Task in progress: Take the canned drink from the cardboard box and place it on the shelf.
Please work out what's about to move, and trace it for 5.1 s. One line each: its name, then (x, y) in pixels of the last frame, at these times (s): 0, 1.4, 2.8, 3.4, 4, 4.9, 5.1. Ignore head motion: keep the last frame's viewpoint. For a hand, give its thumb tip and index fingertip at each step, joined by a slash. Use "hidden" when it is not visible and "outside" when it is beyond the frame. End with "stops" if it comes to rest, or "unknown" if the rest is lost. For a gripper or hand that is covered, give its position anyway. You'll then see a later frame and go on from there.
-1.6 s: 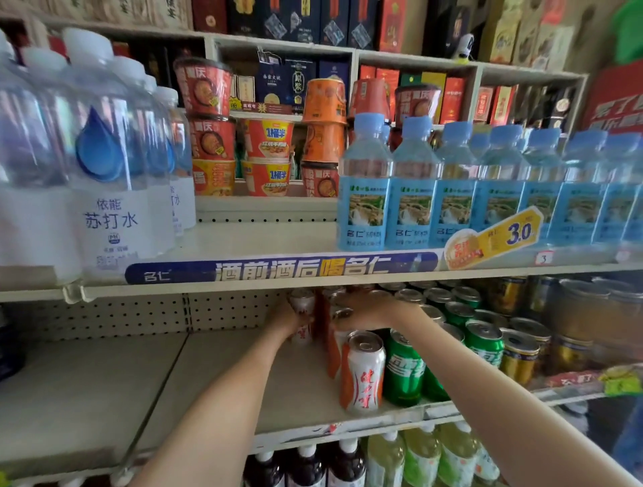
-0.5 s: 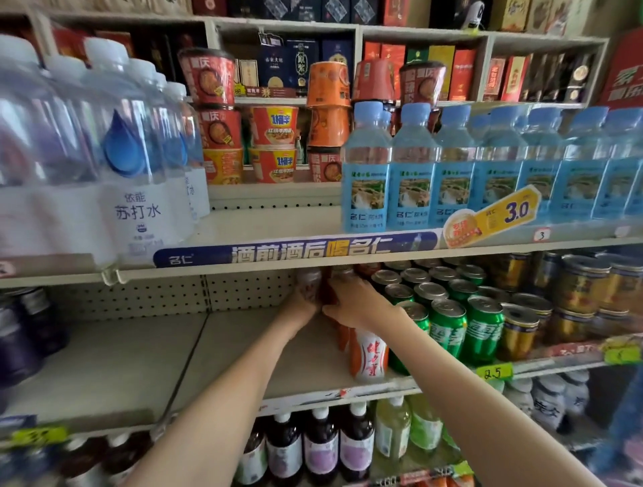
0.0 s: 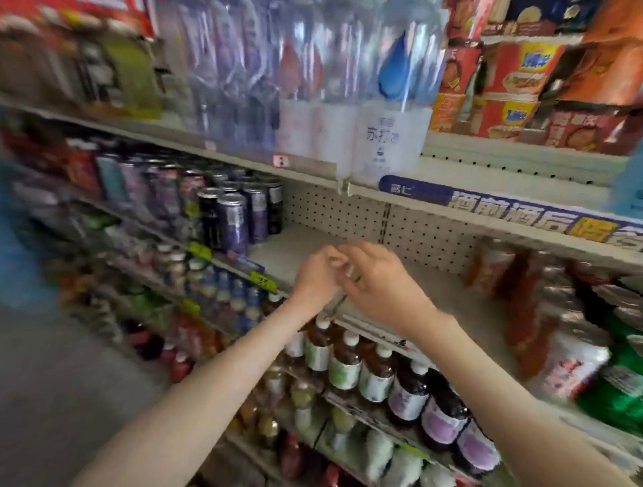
orange and white drink can: hidden outside (143, 390) (242, 310) (458, 304) (478, 282) (478, 282)
orange and white drink can: hidden outside (88, 420) (173, 283) (393, 289) (425, 279) (425, 279)
left hand: (339, 264)/(347, 268) outside (104, 421)/(53, 423) (177, 281)/(170, 264) (410, 276)/(394, 247) (454, 282)/(425, 258) (439, 292)/(443, 268)
right hand: (344, 281)/(339, 255) outside (137, 395)/(158, 367) (241, 307)/(256, 280) (449, 297)/(454, 275) (472, 288)/(479, 257) (473, 288)/(475, 252)

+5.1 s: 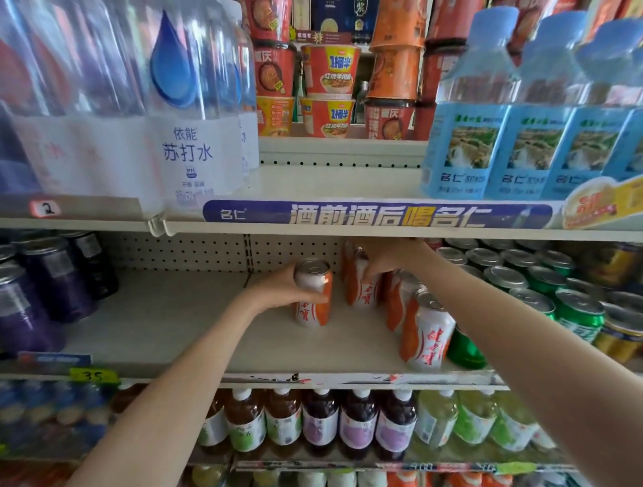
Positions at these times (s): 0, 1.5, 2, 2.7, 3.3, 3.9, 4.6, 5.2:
orange and white drink can: (312, 293) (368, 300) (364, 304) stops
left hand: (330, 301)/(328, 274) (366, 308)/(359, 287) (186, 355)/(190, 356) outside outside outside outside (31, 364)/(82, 339)
right hand: (360, 284)/(353, 246) (344, 285)/(333, 261) (198, 377)/(187, 358) outside outside outside outside (21, 317)/(59, 331)

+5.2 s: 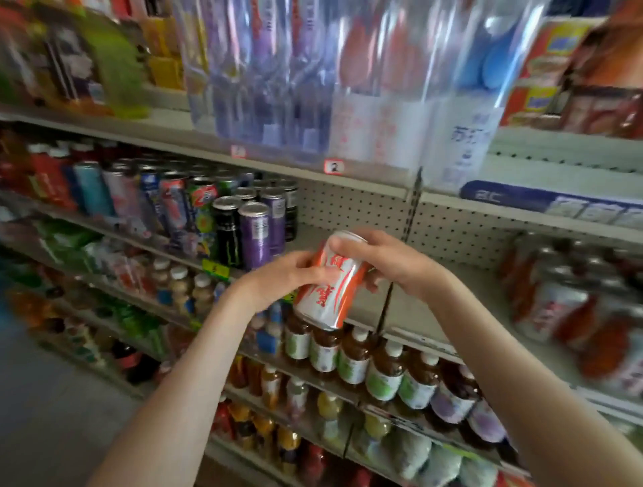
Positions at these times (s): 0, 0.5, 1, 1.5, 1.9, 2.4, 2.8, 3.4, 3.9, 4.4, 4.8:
orange and white drink can: (333, 281) (548, 311) (592, 340) (603, 342) (614, 346) (619, 352) hidden hidden hidden hidden hidden
left hand: (339, 277)/(344, 269) (538, 322)/(536, 294) (579, 358)/(586, 329) (594, 361)/(605, 326) (584, 348)/(580, 308) (363, 300)/(367, 288) (133, 419)/(129, 407) outside outside outside outside
right hand: (328, 242)/(330, 259) (531, 287)/(526, 263) (573, 332)/(563, 295) (574, 332)/(561, 280) (565, 324)/(565, 274) (374, 333)/(361, 307) (174, 406)/(159, 374) (194, 484)/(181, 475) outside outside outside

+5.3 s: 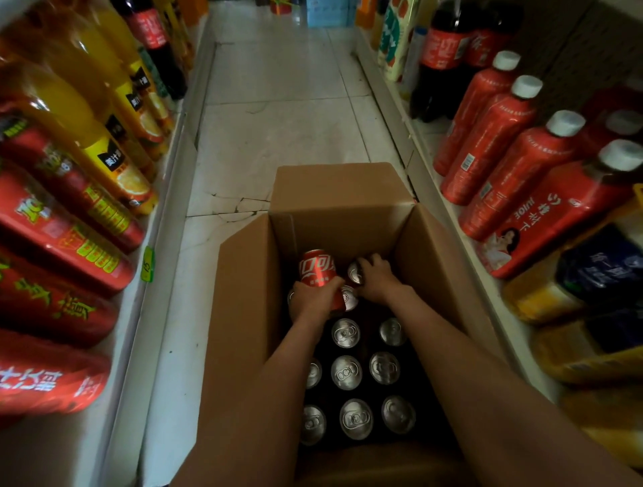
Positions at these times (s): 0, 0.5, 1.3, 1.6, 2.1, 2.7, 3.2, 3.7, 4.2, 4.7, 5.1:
red Coca-Cola can: (320, 278) (352, 299) hidden hidden (384, 304) (384, 304) (384, 304) (384, 304) (384, 304) (384, 304) hidden
red herbal tea can with yellow lettering: (311, 374) (311, 374) hidden hidden hidden (329, 380) (350, 308) (321, 274) (325, 286) (315, 267) (303, 240)
red herbal tea can with yellow lettering: (356, 419) (356, 419) (356, 419) (356, 419) (356, 419) (356, 419) (356, 419) (356, 419) (353, 421) (346, 403) (355, 312)
left hand: (342, 278)/(312, 283) (380, 320)/(359, 294) (319, 371)/(324, 342) (316, 365)/(325, 342) (302, 378)/(309, 348) (327, 378)/(317, 354) (366, 278)/(359, 291) (350, 259)/(324, 250) (350, 273)/(321, 261) (336, 248)/(314, 245) (308, 211)/(315, 226)
right hand: (352, 290)/(360, 258) (337, 293)/(341, 270) (371, 310)/(371, 271) (371, 309)/(374, 271) (355, 330)/(361, 293) (359, 414)/(335, 357) (337, 320)/(326, 297) (344, 409)/(327, 369) (377, 420)/(347, 407) (353, 422)/(330, 374) (358, 309)/(358, 263)

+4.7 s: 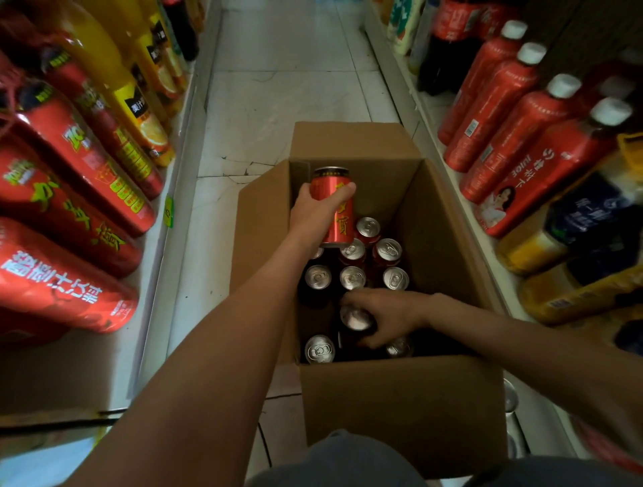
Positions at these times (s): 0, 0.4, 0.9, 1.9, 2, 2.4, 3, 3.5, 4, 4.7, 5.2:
red herbal tea can with yellow lettering: (333, 207) (326, 177) outside hidden hidden hidden hidden hidden hidden hidden hidden
red herbal tea can with yellow lettering: (356, 326) (376, 225) hidden hidden hidden hidden hidden hidden hidden hidden hidden
left hand: (354, 186)/(332, 188) (334, 146)/(337, 166) unknown
right hand: (361, 343)/(340, 306) (379, 222)/(377, 192) unknown

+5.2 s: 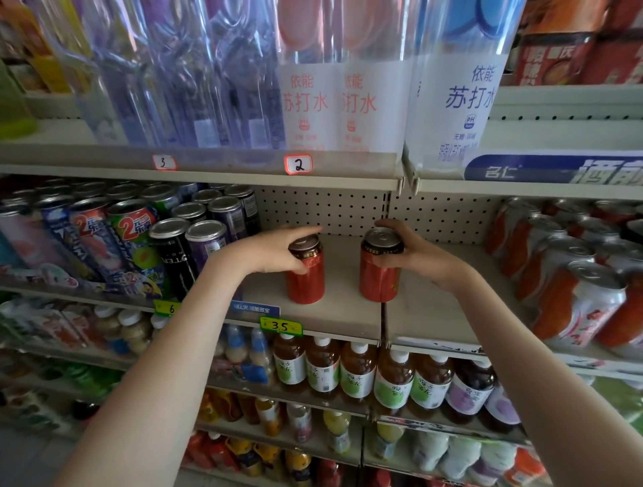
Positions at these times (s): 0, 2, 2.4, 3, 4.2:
red herbal tea can with yellow lettering: (305, 269) hidden hidden (285, 220) (269, 208)
red herbal tea can with yellow lettering: (381, 265) (363, 265) (363, 265) (363, 265) (359, 255)
left hand: (307, 272)/(325, 228) (281, 262)/(290, 244) (275, 251)/(280, 231) (290, 255)/(282, 229) (294, 270)/(309, 255)

